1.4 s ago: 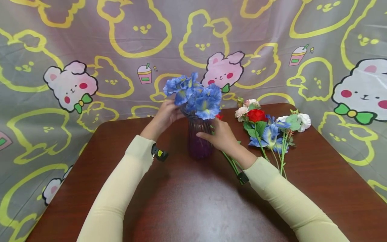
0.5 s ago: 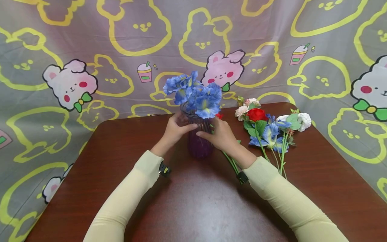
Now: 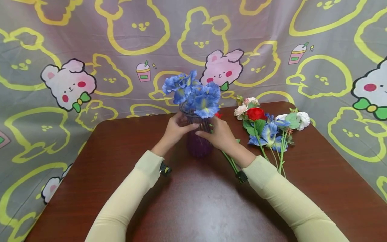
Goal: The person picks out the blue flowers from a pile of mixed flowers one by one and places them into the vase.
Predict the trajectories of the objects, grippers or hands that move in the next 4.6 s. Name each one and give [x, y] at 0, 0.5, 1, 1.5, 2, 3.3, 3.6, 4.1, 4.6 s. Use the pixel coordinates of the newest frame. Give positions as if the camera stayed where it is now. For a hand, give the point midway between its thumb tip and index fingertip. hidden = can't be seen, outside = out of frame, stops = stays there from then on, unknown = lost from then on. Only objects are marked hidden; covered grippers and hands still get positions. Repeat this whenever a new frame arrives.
red rose with leafy stem: [257, 128] [257, 128] [257, 128] [257, 128] [257, 128] [252, 126] [252, 125] [244, 123] [233, 129]
right hand: [199, 123] [199, 123] [217, 124] [248, 127] [261, 150] [268, 155] [268, 152] [261, 151] [250, 156]

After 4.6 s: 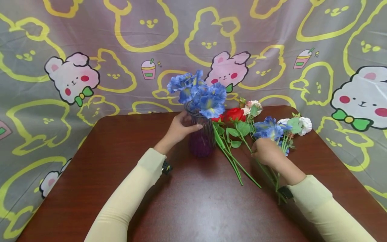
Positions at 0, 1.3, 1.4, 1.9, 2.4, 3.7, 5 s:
blue iris flower: [270, 133] [270, 133] [270, 133] [270, 133] [270, 133] [274, 140] [273, 130]
right hand: [253, 158] [252, 159] [255, 157] [279, 156] [280, 165] [277, 166] [273, 150]

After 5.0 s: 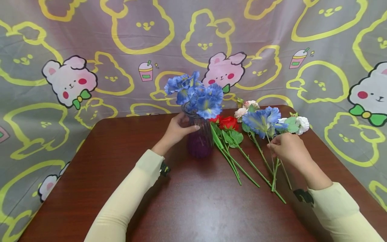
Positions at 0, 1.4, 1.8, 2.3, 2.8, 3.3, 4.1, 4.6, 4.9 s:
blue iris flower: [265, 128] [244, 79] [231, 76] [198, 92] [176, 106] [174, 105] [140, 84] [117, 70] [110, 65]
left hand: [195, 119] [193, 118] [185, 116] [179, 115] [182, 114] [181, 113] [155, 94] [137, 79] [133, 73]
right hand: [270, 149] [240, 109] [227, 109] [201, 119] [188, 130] [189, 130] [207, 131] [209, 130] [206, 126]

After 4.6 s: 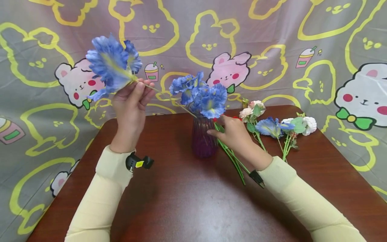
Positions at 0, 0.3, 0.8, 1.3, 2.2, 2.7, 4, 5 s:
blue iris flower: [123, 72] [116, 67] [129, 74] [150, 80] [175, 86] [180, 86] [180, 90] [180, 90]
left hand: [142, 81] [138, 75] [147, 80] [163, 88] [183, 96] [187, 99] [185, 101] [195, 116]
right hand: [213, 130] [210, 126] [204, 123] [206, 127] [206, 126] [207, 127] stops

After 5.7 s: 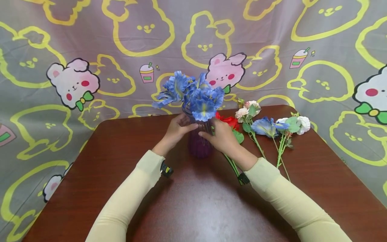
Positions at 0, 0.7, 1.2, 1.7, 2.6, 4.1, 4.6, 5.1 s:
right hand: [203, 128] [202, 126] [225, 122] [267, 133] [279, 159] unknown

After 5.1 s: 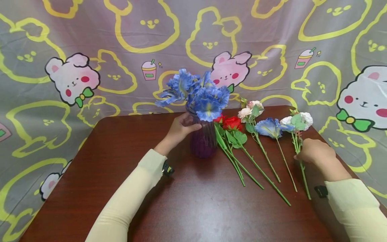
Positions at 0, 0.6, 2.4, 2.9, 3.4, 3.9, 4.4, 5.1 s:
blue iris flower: [274, 132] [274, 132] [276, 121] [276, 91] [267, 77] [244, 73] [209, 85] [173, 105]
left hand: [199, 119] [199, 119] [199, 119] [199, 119] [199, 119] [196, 119] [182, 119] [180, 118]
right hand: [300, 159] [289, 157] [284, 152] [273, 128] [255, 117] [231, 118] [207, 127] [189, 138]

